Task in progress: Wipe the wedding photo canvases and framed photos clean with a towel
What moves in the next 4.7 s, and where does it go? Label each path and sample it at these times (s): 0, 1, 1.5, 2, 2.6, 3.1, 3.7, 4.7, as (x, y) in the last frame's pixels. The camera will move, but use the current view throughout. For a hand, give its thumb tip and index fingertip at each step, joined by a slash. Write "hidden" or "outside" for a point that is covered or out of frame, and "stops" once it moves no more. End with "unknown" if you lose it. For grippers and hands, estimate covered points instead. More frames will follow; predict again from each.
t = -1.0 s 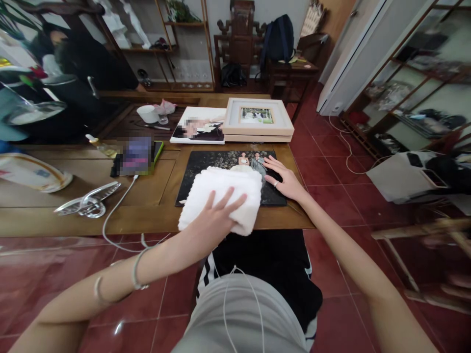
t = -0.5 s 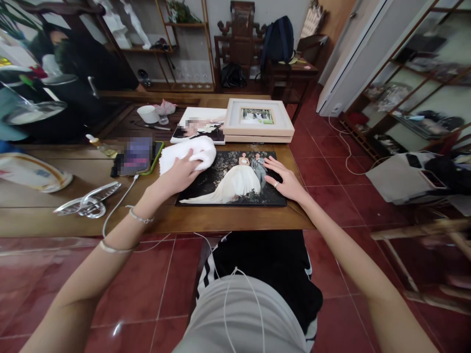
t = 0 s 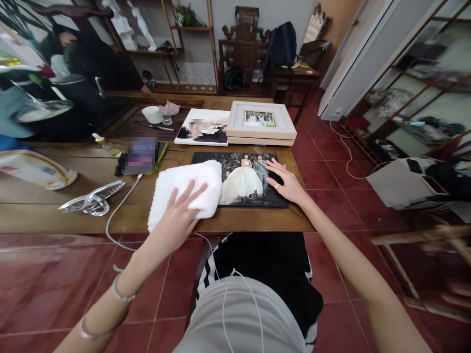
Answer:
white folded towel: (185, 192) (163, 178) (160, 178) (160, 177) (231, 168) (216, 179) (203, 179) (200, 148)
wedding photo canvas with white back and stand: (234, 179) (234, 179) (237, 180) (241, 165) (289, 112) (261, 172) (237, 177) (234, 179)
left hand: (196, 214)/(197, 223) (150, 179)/(158, 178) (145, 180)/(154, 178) (158, 183)/(164, 195) (255, 201)/(251, 180) (219, 203)/(219, 213) (221, 206)/(209, 205) (201, 164)/(212, 168)
right hand: (266, 179)/(261, 166) (210, 204)/(199, 185) (214, 206)/(205, 203) (239, 182)/(216, 165) (257, 160)/(270, 127) (278, 180)/(296, 167) (277, 191)/(292, 204) (258, 179)/(257, 167)

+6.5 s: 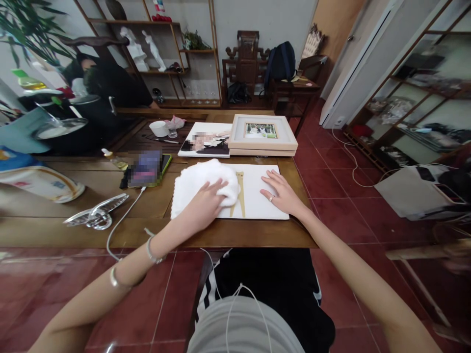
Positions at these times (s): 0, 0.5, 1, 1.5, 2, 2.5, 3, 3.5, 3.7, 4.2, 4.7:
white folded towel: (205, 188) (205, 188) (204, 186) (198, 205) (197, 172) (190, 213) (199, 168) (203, 199) (202, 206) (202, 168) (203, 210)
left hand: (221, 202)/(226, 202) (221, 202)/(225, 200) (219, 200)/(225, 199) (214, 220)/(221, 220) (210, 183)/(217, 181) (197, 233)/(201, 242) (211, 177)/(216, 175) (211, 216)/(218, 217) (208, 226)/(218, 228) (218, 176)/(221, 171) (211, 234)/(216, 237)

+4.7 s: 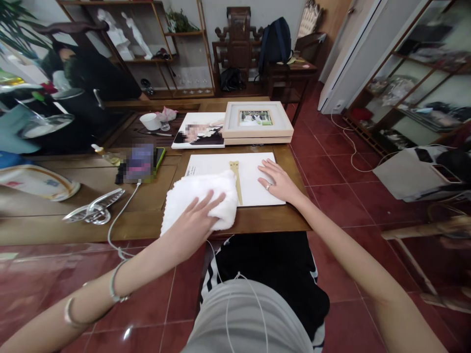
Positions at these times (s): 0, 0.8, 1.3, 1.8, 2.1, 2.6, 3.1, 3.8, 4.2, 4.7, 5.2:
white folded towel: (200, 201) (221, 180) (222, 174) (230, 160) (237, 199) (234, 163) (241, 195) (246, 168) (239, 202) (245, 159) (245, 154)
left hand: (209, 223)/(215, 226) (235, 197)/(239, 196) (238, 188)/(241, 185) (248, 172)/(252, 168) (256, 216)/(258, 211) (252, 173)/(253, 169) (261, 210)/(261, 205) (263, 183)/(264, 179) (254, 228)/(255, 223) (271, 160)/(263, 165) (266, 159)/(258, 161)
right hand: (258, 180)/(255, 167) (259, 180)/(256, 167) (258, 180)/(256, 168) (260, 178)/(255, 168) (264, 175)/(255, 168) (265, 175)/(257, 163) (268, 173)/(259, 165) (274, 162)/(268, 155) (265, 169)/(259, 162) (264, 176)/(257, 166) (264, 175)/(258, 166)

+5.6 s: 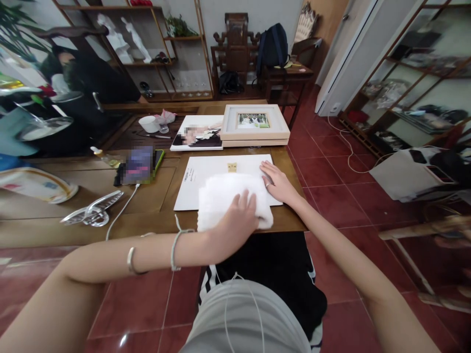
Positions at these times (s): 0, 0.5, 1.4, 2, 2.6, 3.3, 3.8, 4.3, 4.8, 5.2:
white folded towel: (234, 201) (233, 159) (230, 167) (222, 203) (213, 159) (199, 201) (202, 160) (193, 205) (190, 160) (183, 189)
left hand: (249, 214)/(251, 212) (250, 172)/(252, 166) (244, 178)/(247, 173) (233, 222)/(236, 221) (228, 167)/(230, 165) (211, 219)/(214, 219) (215, 170)/(218, 169) (201, 223)/(209, 225) (204, 171)/(209, 167) (194, 206)/(199, 208)

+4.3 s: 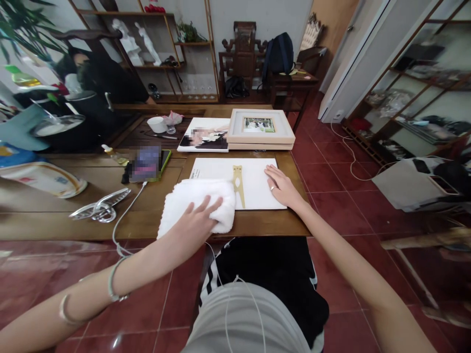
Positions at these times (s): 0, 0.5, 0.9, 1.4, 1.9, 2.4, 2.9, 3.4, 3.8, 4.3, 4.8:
white folded towel: (197, 206) (196, 161) (189, 189) (192, 176) (184, 180) (188, 198) (203, 167) (201, 204) (210, 169) (225, 193) (232, 172)
left hand: (205, 224)/(212, 226) (209, 173)/(214, 169) (198, 207)/(203, 209) (202, 192)/(206, 192) (193, 195)/(198, 195) (196, 216)/(202, 221) (221, 181)/(221, 179) (217, 224)/(219, 226) (231, 185)/(228, 181) (243, 217)/(242, 213) (250, 189)/(248, 185)

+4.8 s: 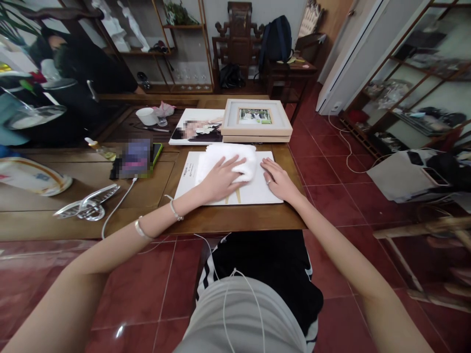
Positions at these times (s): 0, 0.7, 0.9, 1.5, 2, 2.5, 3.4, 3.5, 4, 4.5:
white folded towel: (227, 166) (228, 185) (231, 192) (234, 161) (235, 202) (236, 155) (236, 202) (236, 196) (229, 177) (254, 149)
left hand: (246, 183)/(244, 179) (248, 204)/(247, 201) (250, 213)/(249, 209) (257, 174)/(253, 169) (252, 223)/(253, 218) (260, 167)/(258, 162) (253, 230)/(252, 226) (253, 222)/(252, 220) (252, 172)/(242, 172) (262, 160)/(265, 162)

